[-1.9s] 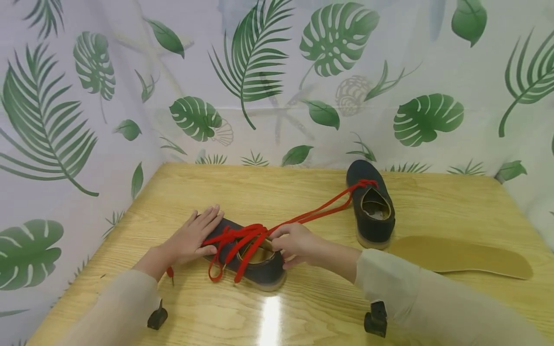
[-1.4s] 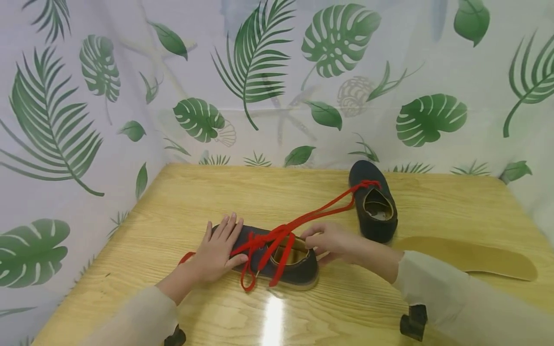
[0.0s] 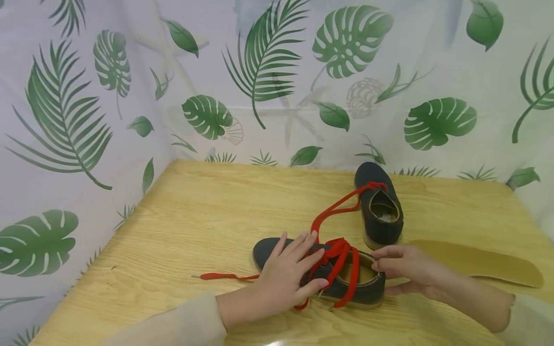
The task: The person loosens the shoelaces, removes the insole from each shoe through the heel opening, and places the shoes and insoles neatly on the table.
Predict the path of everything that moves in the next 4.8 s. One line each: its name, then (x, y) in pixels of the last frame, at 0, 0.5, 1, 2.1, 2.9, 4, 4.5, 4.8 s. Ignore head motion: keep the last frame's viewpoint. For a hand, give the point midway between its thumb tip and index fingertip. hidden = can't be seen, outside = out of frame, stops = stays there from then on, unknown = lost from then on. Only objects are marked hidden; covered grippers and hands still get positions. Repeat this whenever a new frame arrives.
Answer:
red shoelace: (322, 258) (309, 264) stops
red shoelace: (322, 223) (322, 223) (330, 223) (337, 206) (316, 210) (320, 209) stops
left hand: (330, 255) (349, 265) (365, 248) (331, 167) (305, 178) (313, 215) (310, 242) (305, 249)

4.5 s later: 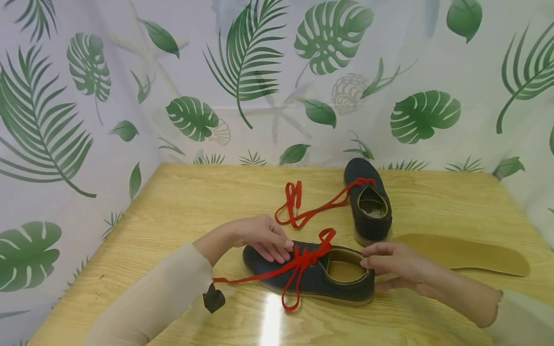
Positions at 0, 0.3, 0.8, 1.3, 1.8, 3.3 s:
red shoelace: (299, 263) (299, 263) (298, 263) (294, 262) (292, 251) (288, 251)
left hand: (299, 241) (294, 248) (291, 266) (286, 263) (288, 227) (247, 207)

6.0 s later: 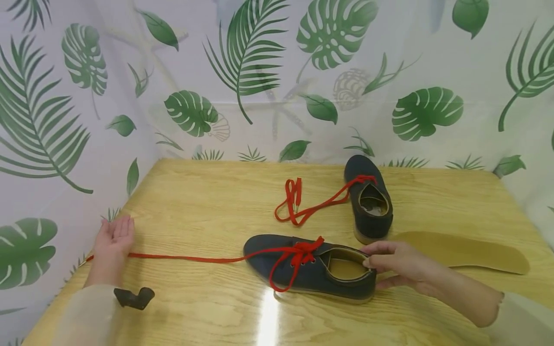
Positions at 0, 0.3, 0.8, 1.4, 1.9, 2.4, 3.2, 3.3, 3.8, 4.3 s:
red shoelace: (242, 259) (242, 259) (242, 259) (242, 259) (242, 259) (242, 259) (273, 250) (273, 250) (266, 243) (248, 232)
left hand: (133, 215) (159, 200) (204, 197) (253, 209) (290, 220) (314, 225) (314, 219) (310, 212) (272, 182) (223, 164)

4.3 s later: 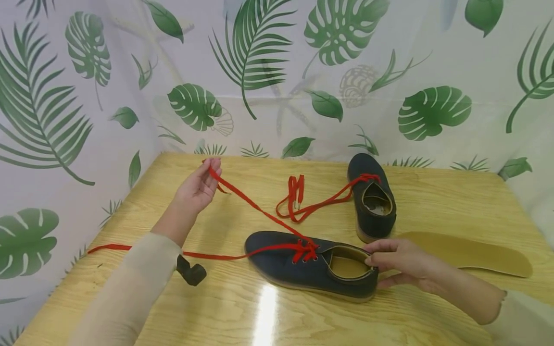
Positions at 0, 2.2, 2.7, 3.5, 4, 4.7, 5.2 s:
red shoelace: (251, 229) (228, 252) (243, 256) (243, 256) (243, 256) (243, 256) (221, 261)
left hand: (226, 159) (163, 202) (204, 200) (261, 236) (290, 252) (314, 246) (318, 244)

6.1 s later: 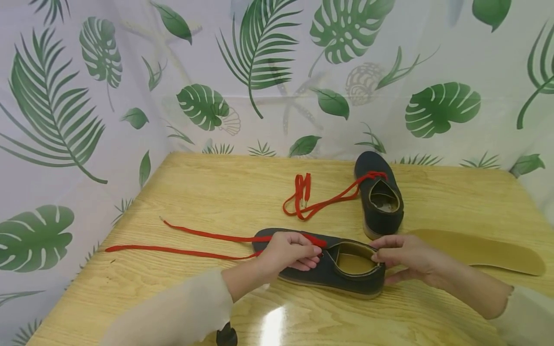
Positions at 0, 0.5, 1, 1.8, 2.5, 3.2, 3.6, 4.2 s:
red shoelace: (232, 248) (234, 247) (236, 246) (246, 242) (251, 229) (242, 218) (227, 219) (226, 229)
left hand: (324, 245) (319, 243) (321, 240) (303, 214) (265, 200) (227, 192) (199, 194) (168, 200)

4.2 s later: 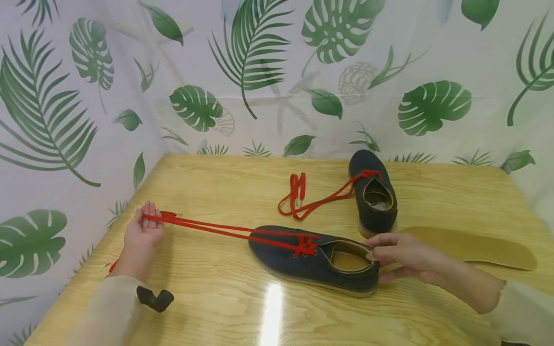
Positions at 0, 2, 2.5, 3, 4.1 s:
red shoelace: (221, 230) (221, 252) stops
left hand: (163, 202) (128, 218) (152, 206) (184, 197) (275, 206)

